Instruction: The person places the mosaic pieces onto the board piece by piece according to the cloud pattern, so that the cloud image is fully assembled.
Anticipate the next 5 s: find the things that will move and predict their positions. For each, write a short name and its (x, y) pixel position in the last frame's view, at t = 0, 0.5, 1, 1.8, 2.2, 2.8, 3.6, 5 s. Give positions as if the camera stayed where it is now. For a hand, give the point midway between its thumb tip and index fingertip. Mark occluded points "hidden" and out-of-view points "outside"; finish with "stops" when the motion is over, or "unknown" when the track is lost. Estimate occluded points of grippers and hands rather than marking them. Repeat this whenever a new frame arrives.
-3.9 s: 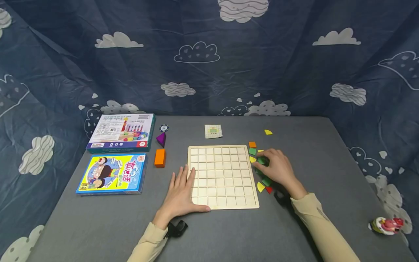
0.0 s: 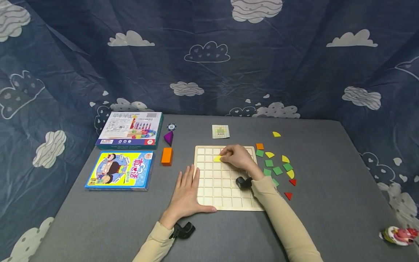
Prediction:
orange square tile: (260, 146) (260, 146) (260, 146) (263, 145) (255, 145) (232, 156) (225, 158) (225, 158)
right hand: (226, 156) (252, 145) (264, 144) (268, 146) (261, 145) (238, 156) (232, 156) (259, 138)

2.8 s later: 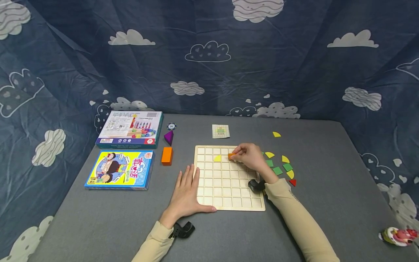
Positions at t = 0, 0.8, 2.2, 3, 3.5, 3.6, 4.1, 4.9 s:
yellow quarter-circle tile: (276, 135) (276, 135) hidden (276, 134) (279, 135) (279, 135) (271, 138) (236, 157)
right hand: (238, 155) (232, 156) (260, 138) (281, 133) (283, 136) (284, 136) (277, 137) (242, 156)

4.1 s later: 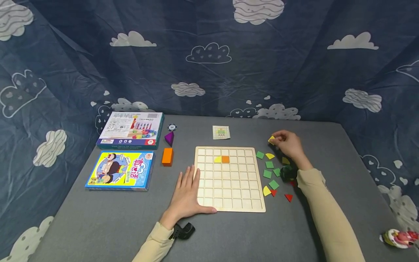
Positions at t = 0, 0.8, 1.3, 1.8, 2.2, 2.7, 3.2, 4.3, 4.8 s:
yellow quarter-circle tile: (272, 139) (236, 158) (234, 159) stops
right hand: (277, 139) (242, 157) (238, 157) (238, 157) (238, 157) (240, 160) (258, 152) (276, 156) (272, 152)

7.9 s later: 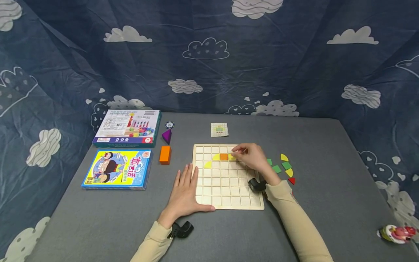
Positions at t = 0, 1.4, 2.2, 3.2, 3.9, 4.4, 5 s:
green square tile: hidden (260, 154) (228, 162) (216, 164) stops
right hand: (238, 153) (266, 155) (236, 160) (223, 161) (224, 163) (237, 164) (268, 166)

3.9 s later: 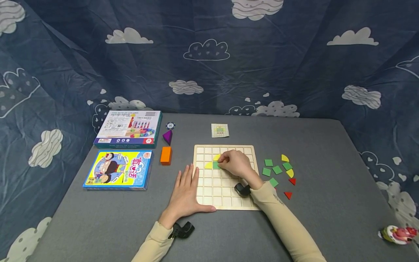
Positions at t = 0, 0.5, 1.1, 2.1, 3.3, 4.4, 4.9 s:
green square tile: (266, 172) (266, 172) (266, 172) (265, 169) (226, 165) stops
right hand: (224, 164) (238, 164) (269, 166) (272, 168) (233, 163) (232, 163) (239, 163)

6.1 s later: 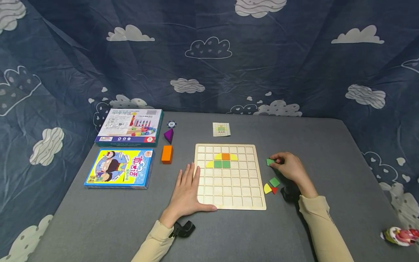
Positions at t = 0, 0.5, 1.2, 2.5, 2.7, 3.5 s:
green square tile: (270, 162) (272, 163) (243, 163) (234, 164) stops
right hand: (276, 161) (277, 163) (250, 162) (241, 163) (243, 164) (283, 153)

